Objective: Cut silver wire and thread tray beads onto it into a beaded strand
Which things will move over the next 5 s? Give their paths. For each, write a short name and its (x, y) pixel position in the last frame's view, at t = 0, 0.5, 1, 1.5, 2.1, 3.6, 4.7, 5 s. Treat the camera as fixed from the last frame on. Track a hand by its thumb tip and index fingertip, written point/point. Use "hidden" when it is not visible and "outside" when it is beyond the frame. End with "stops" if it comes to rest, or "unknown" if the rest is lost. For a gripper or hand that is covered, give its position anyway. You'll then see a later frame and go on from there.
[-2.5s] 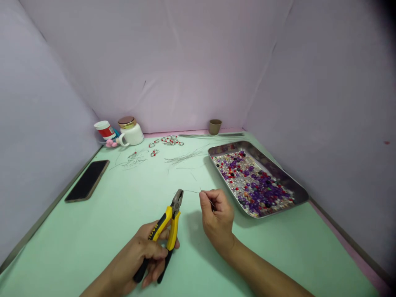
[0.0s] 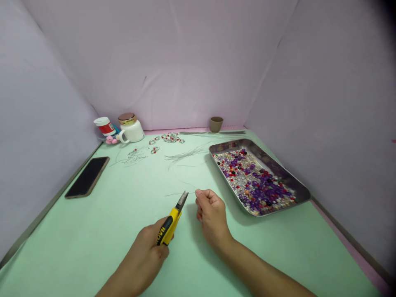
yellow and black pliers: (173, 219) (175, 222) (174, 224) (173, 222) (174, 222) (170, 219) (145, 216) (166, 215)
left hand: (161, 253)/(169, 242) (164, 257)/(175, 243) (164, 262)/(174, 248) (165, 258)/(174, 243) (164, 262)/(174, 245) (160, 252)/(172, 238) (138, 247)/(153, 228) (145, 238)/(161, 207)
right hand: (197, 189)/(201, 200) (195, 189)/(199, 200) (195, 189)/(200, 201) (195, 192)/(194, 199) (194, 191)/(194, 201) (191, 194)/(189, 195) (196, 187)/(196, 192) (193, 190)/(195, 196)

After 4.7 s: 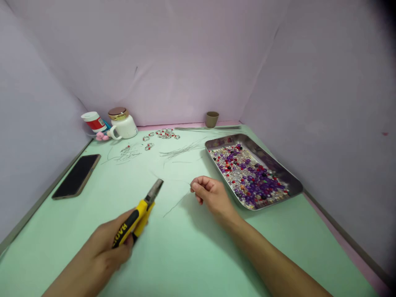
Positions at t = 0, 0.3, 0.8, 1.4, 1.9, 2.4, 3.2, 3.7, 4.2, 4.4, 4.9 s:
yellow and black pliers: (140, 214) (162, 213) (164, 212) (166, 211) (168, 211) (168, 213) (165, 219) (163, 222) (165, 220) (160, 215) (159, 191)
bent silver wire: (186, 194) (185, 191) (185, 186) (186, 185) (186, 188) (187, 189) (183, 193) (182, 196) (185, 197) (184, 198) (192, 191)
left hand: (132, 248)/(148, 226) (140, 237)/(157, 205) (144, 237)/(157, 202) (146, 236)/(161, 203) (145, 236)/(162, 204) (153, 234)/(163, 211) (158, 235)/(169, 212) (159, 236)/(171, 218) (142, 241)/(163, 213) (136, 227)/(157, 207) (142, 186)/(160, 178)
right hand: (192, 183)/(193, 188) (190, 187)/(191, 193) (189, 187)/(189, 193) (191, 187)/(190, 194) (190, 189)/(189, 194) (190, 190)/(189, 195) (188, 194)/(186, 199) (186, 196)/(185, 201) (189, 198)/(192, 207) (188, 199)/(194, 207) (194, 188)/(201, 196)

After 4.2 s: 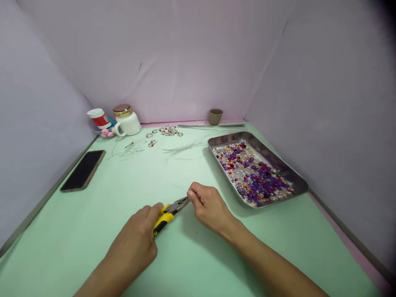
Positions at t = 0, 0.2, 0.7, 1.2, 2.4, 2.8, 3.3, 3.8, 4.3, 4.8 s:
yellow and black pliers: (166, 214) (162, 209) (161, 186) (126, 206) (116, 219) stops
bent silver wire: (186, 193) (185, 194) (193, 187) (184, 199) (182, 204) (179, 203) (181, 213) (184, 232) (180, 208) (179, 205)
left hand: (144, 234)/(164, 208) (138, 221)/(158, 202) (144, 181)/(162, 174) (126, 218)/(124, 201) (181, 199)/(182, 209) (178, 196)/(179, 203) (182, 206)/(178, 213) (184, 226)/(175, 230) (181, 199)/(178, 207) (177, 198)/(175, 203)
right hand: (190, 194)/(193, 203) (189, 195)/(194, 203) (195, 184)/(203, 192) (188, 188)/(196, 196) (183, 197)/(185, 202) (183, 208)/(181, 213) (182, 202)/(182, 204) (193, 220)/(185, 225) (178, 203)/(181, 202) (180, 204)/(179, 200)

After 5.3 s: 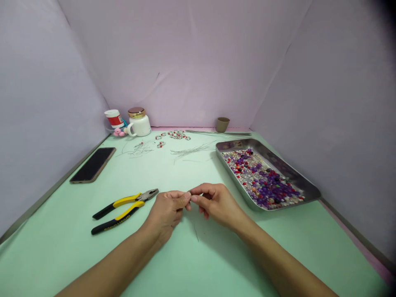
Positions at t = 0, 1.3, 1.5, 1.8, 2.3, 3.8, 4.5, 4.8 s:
yellow and black pliers: (126, 208) (131, 204) (133, 202) (137, 177) (173, 193) (170, 198) (148, 184) (153, 185)
bent silver wire: (191, 203) (195, 193) (195, 194) (197, 190) (201, 186) (198, 190) (196, 196) (193, 199)
left hand: (192, 193)/(188, 207) (111, 222)/(122, 210) (111, 223)/(123, 217) (140, 207)/(146, 198) (154, 220)/(179, 200) (158, 216)/(167, 218) (146, 195)/(141, 197) (160, 190)/(158, 182)
right hand: (191, 198)/(187, 198) (196, 185)/(197, 188) (196, 185)/(198, 189) (197, 183)/(200, 188) (200, 182)/(201, 186) (198, 187)/(198, 192) (198, 184)/(195, 186) (193, 188)/(190, 190)

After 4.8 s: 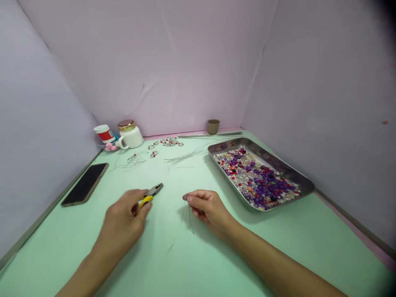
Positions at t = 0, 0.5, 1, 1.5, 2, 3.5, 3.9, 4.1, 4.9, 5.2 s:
yellow and black pliers: (146, 199) (134, 206) stops
bent silver wire: (186, 210) (184, 210) (180, 216) (179, 219) (165, 207) (174, 214) (183, 226) (183, 226) (189, 219) (181, 227)
straight silver wire: hidden hidden hidden hidden hidden hidden hidden (221, 236) (218, 231) (209, 239)
left hand: (153, 204)/(151, 195) (181, 208)/(181, 203) (181, 205)/(180, 211) (179, 204)/(173, 207) (162, 197)/(152, 200) (173, 201)/(169, 206) (185, 212)/(181, 220) (185, 212)/(178, 223) (145, 197)/(144, 191) (181, 215)/(183, 219)
right hand: (186, 198)/(184, 201) (183, 206)/(183, 209) (180, 208)/(186, 208) (197, 207)/(196, 208) (203, 191)/(202, 194) (182, 218)/(184, 221) (181, 214)/(181, 215) (182, 215)/(185, 215) (188, 202)/(193, 204) (179, 215)/(185, 215)

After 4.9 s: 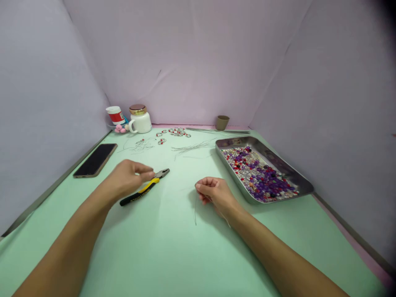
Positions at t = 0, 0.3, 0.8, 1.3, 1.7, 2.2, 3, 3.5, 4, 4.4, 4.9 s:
bent silver wire: (195, 200) (188, 206) (188, 211) (174, 195) (180, 196) (179, 194) (185, 197) (183, 191) stops
straight silver wire: (220, 213) (213, 218) (192, 200) (196, 191) (198, 186) (192, 183) (195, 185) (196, 178) (196, 181) stops
left hand: (157, 176)/(156, 170) (188, 196)/(190, 199) (187, 200)/(185, 202) (173, 184)/(167, 185) (179, 185)/(176, 190) (179, 185)/(175, 193) (184, 186)/(181, 194) (181, 181)/(178, 187) (181, 184)/(177, 186) (180, 185)/(176, 186) (182, 183)/(180, 189)
right hand: (195, 185)/(199, 188) (188, 195)/(192, 196) (191, 199)/(192, 188) (204, 182)/(207, 180) (210, 173)/(208, 174) (207, 178)/(204, 181) (206, 180)/(203, 182) (238, 183)/(232, 189) (243, 158)/(238, 159) (243, 166)/(233, 164) (246, 167)/(235, 167)

